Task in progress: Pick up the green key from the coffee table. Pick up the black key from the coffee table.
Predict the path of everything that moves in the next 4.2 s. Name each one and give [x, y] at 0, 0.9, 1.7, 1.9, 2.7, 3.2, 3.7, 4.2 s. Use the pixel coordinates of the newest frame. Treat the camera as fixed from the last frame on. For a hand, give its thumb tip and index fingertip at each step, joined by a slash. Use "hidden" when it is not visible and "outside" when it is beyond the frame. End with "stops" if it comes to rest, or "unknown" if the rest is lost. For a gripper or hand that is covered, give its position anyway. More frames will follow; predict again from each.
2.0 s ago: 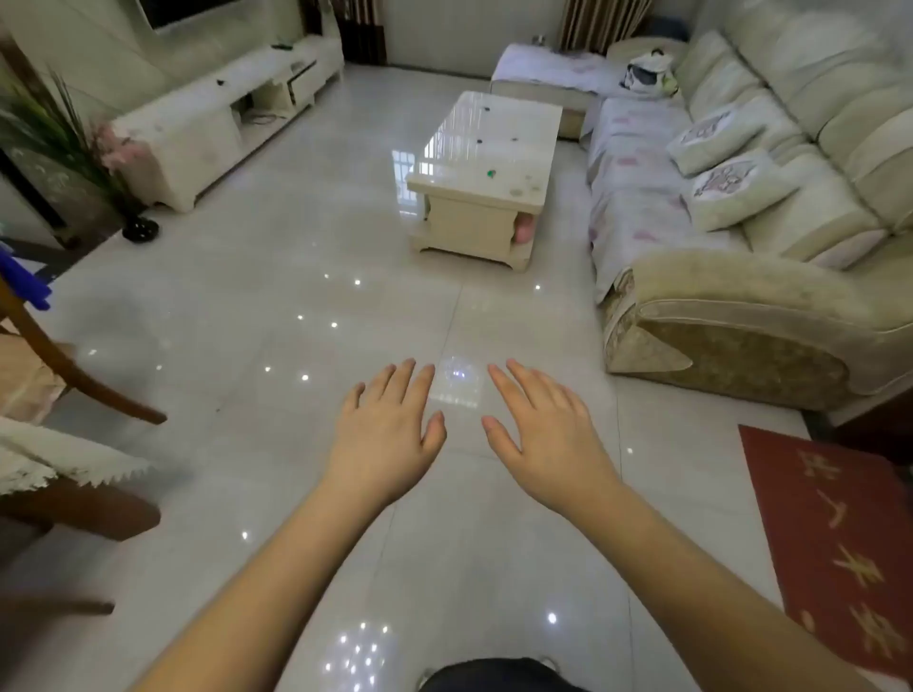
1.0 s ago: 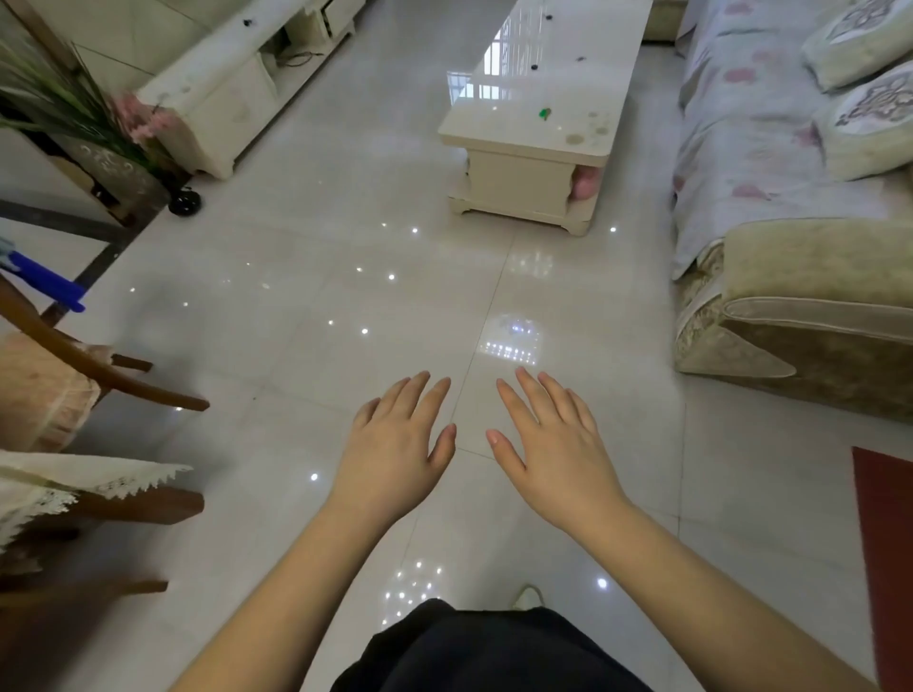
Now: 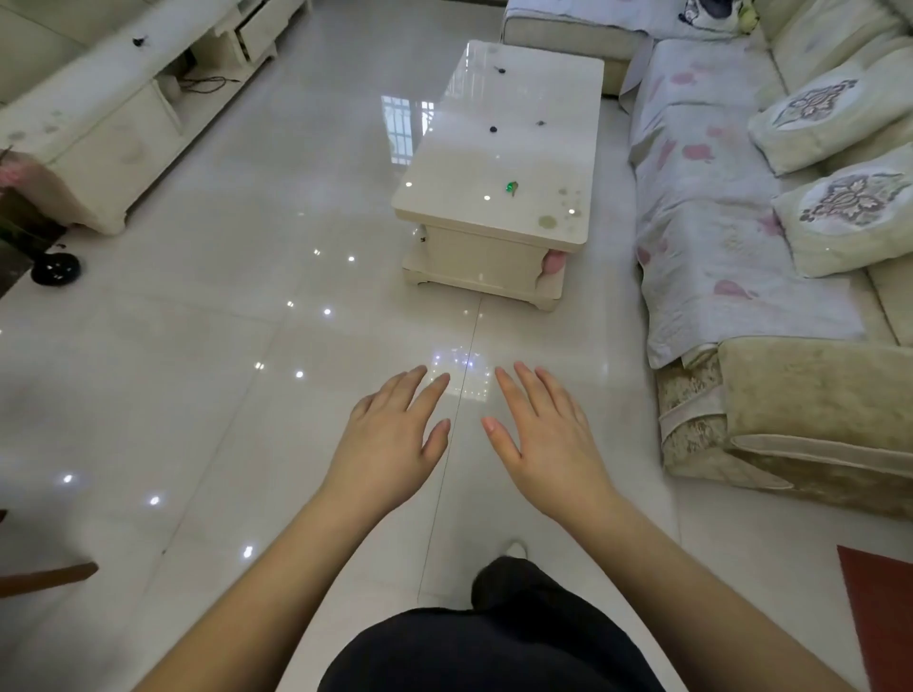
key with green tag: [512, 188] [512, 188] [512, 188] [512, 188] [512, 188] [508, 189] [503, 131] [514, 52]
left hand: [442, 420]/[439, 373] [493, 150]/[488, 131] [485, 58]/[487, 40] [485, 64]/[490, 44] [492, 137]/[492, 122] [487, 143]/[489, 128] [484, 106]/[486, 88] [483, 16]/outside
right hand: [491, 414]/[502, 363] [537, 153]/[542, 133] [512, 83]/[520, 72] [513, 95]/[519, 84] [506, 182]/[520, 187] [511, 184]/[514, 189] [507, 128]/[503, 123] [507, 34]/[520, 35]

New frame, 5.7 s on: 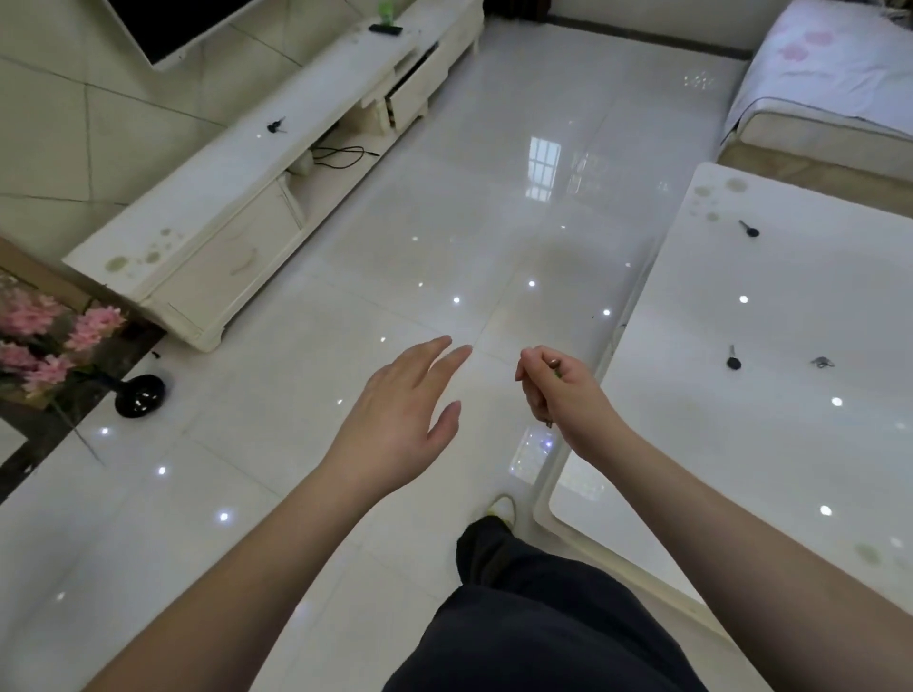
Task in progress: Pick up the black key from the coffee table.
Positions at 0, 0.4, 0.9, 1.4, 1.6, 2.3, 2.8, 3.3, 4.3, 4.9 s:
key with green tag: [551, 382] [576, 256] [645, 170] [679, 127] [714, 137] [851, 158] [853, 168] [809, 236] hidden hidden
left hand: [452, 402]/[460, 347] [491, 254]/[502, 214] [571, 142]/[592, 113] [612, 84]/[640, 62] [663, 87]/[696, 69] [799, 108]/[832, 107] [851, 113]/[885, 117] [832, 192]/[864, 201] [768, 286]/[813, 294] [771, 305]/[816, 318]
right hand: [521, 350]/[521, 382] [552, 232]/[540, 247] [634, 147]/[616, 157] [674, 112]/[659, 107] [711, 124]/[694, 118] [855, 144]/[842, 135] [867, 160]/[865, 148] [826, 230]/[823, 222] [746, 357]/[727, 377] [737, 361]/[741, 368]

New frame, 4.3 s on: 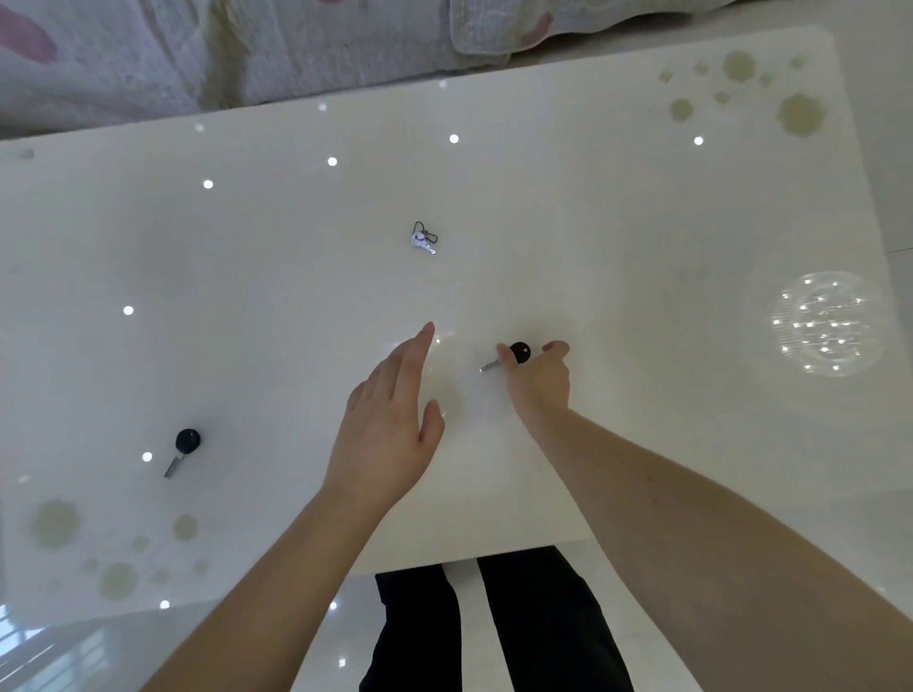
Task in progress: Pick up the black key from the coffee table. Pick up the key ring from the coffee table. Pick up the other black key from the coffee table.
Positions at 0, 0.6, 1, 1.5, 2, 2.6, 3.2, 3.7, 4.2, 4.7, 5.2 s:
key with green tag: hidden hidden [502, 363] [522, 327] [512, 333] [441, 389] [305, 457] hidden hidden hidden hidden
black-headed key: [514, 355] [514, 357] [503, 327] [514, 322] [504, 327] [432, 384] [295, 454] [277, 472] [247, 454] [250, 459] [146, 546]
small silver keys on a ring: [424, 238] [424, 238] [424, 238] [426, 236] [437, 280] [361, 345] [197, 428] [191, 427] [186, 426] [194, 443] outside
black-headed key: [184, 447] [184, 447] [184, 447] [184, 447] [184, 447] [184, 447] [184, 447] [184, 447] [191, 436] [197, 455] [18, 608]
left hand: [429, 403]/[425, 326] [438, 368]/[444, 291] [430, 298]/[429, 250] [432, 242]/[415, 223] [436, 282]/[433, 278] [356, 346]/[361, 354] [196, 431]/[206, 442] [157, 453]/[157, 462] [192, 438]/[174, 427] [203, 447]/[196, 462] [34, 578]/[43, 592]
right hand: [503, 345]/[543, 352] [516, 353]/[526, 343] [498, 315]/[482, 310] [489, 311]/[486, 309] [480, 319]/[472, 310] [409, 377]/[396, 373] [273, 450]/[254, 453] [258, 465]/[241, 471] [227, 449]/[211, 454] [227, 454]/[216, 458] [108, 551]/[98, 546]

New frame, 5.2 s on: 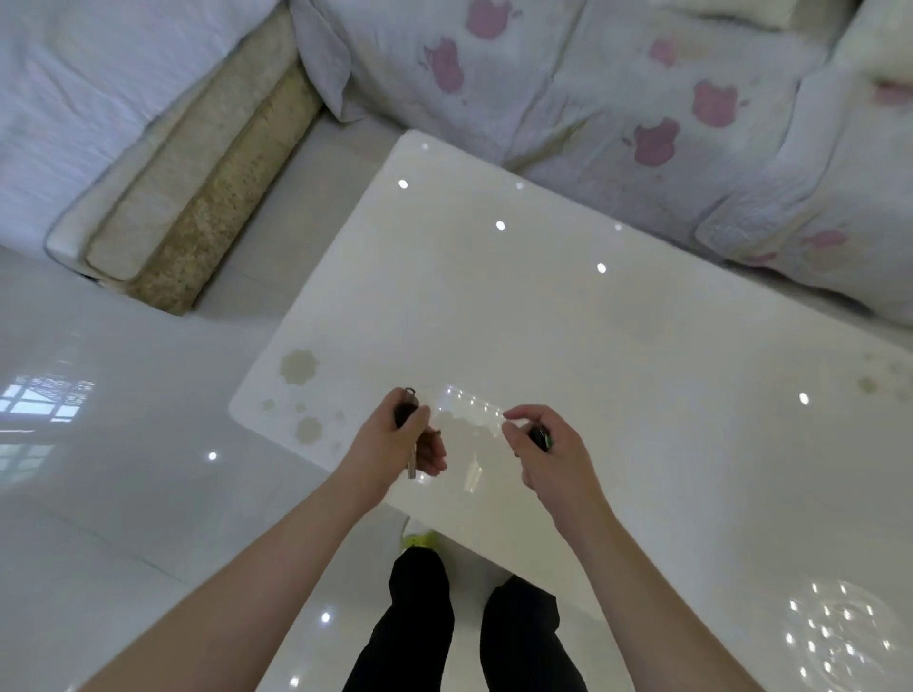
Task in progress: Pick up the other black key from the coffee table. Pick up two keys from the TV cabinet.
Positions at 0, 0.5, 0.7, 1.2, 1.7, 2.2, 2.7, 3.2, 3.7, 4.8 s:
black-headed key: [538, 438] [588, 478] [615, 517] [650, 653] outside hidden hidden hidden hidden outside
small silver keys on a ring: [409, 392] [374, 469] [373, 505] hidden hidden hidden hidden hidden hidden hidden
black-headed key: [405, 418] [360, 508] [360, 557] outside hidden hidden hidden hidden hidden hidden
left hand: [425, 408]/[421, 419] [389, 480]/[426, 472] [405, 523]/[390, 558] outside unknown
right hand: [505, 426]/[504, 420] [531, 459]/[523, 455] [545, 491]/[531, 492] [573, 652]/[536, 672] outside unknown

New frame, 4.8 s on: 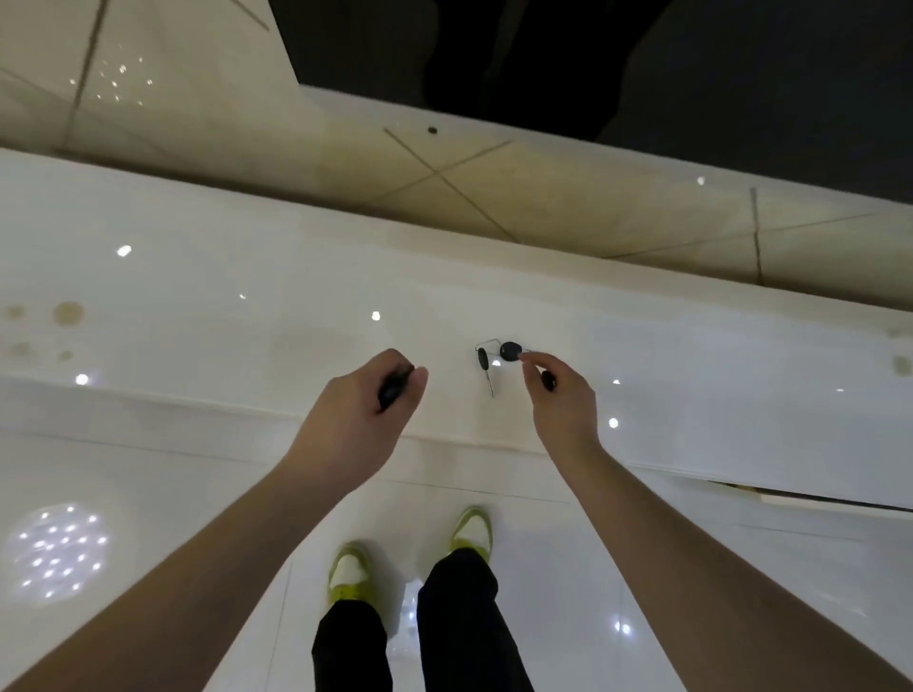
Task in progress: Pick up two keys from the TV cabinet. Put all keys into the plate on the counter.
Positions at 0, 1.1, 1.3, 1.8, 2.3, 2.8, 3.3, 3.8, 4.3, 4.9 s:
black-headed key: [548, 380] [518, 377] [518, 396] [530, 556] hidden hidden hidden hidden hidden hidden
black-headed key: [392, 388] [387, 399] [375, 415] [34, 590] hidden hidden hidden hidden hidden hidden
pair of black keys on a ring: [498, 357] [498, 366] [492, 388] [414, 541] hidden hidden hidden hidden hidden hidden
left hand: [420, 367]/[402, 396] [410, 381]/[392, 407] [399, 398]/[381, 428] [121, 531]/[69, 623] unknown
right hand: [532, 361]/[520, 355] [507, 366]/[505, 372] [499, 380]/[497, 389] [463, 499]/[418, 554] unknown

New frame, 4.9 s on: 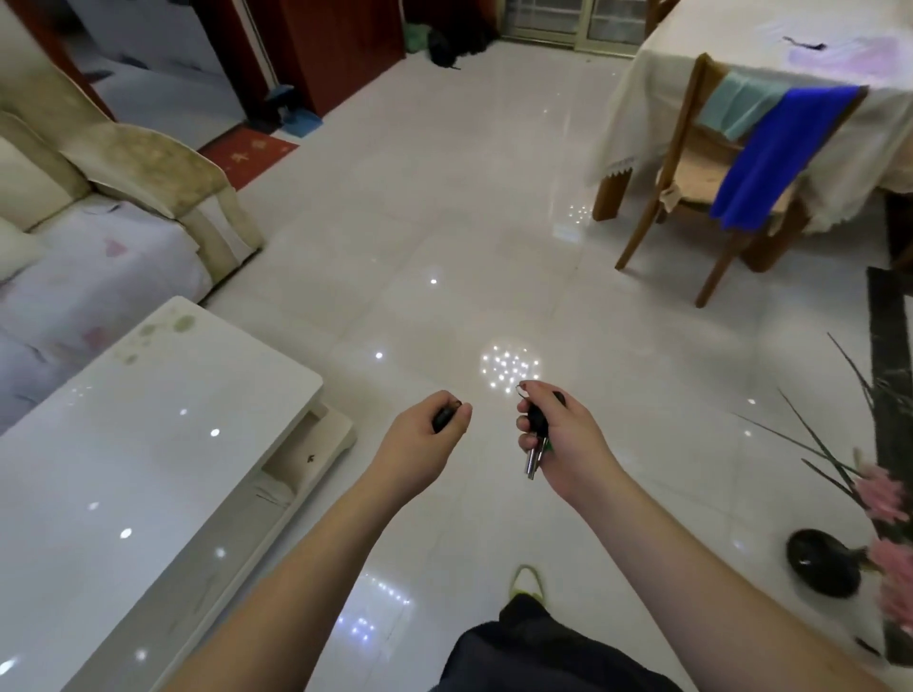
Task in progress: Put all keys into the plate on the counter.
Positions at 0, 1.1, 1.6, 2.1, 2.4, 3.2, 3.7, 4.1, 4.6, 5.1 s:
black-headed key: [444, 417] [345, 152] [383, 70] [367, 35] [353, 8] outside outside outside outside outside
pair of black keys on a ring: [536, 427] [429, 165] [437, 87] [415, 46] [391, 25] outside outside outside outside outside
left hand: [466, 406]/[450, 431] [358, 143]/[355, 162] [393, 63]/[391, 78] [375, 29]/[373, 42] [361, 3]/[359, 13] outside outside outside outside outside
right hand: [520, 388]/[516, 390] [420, 145]/[418, 150] [431, 71]/[428, 73] [410, 31]/[406, 34] [388, 13]/[384, 17] outside outside outside outside outside

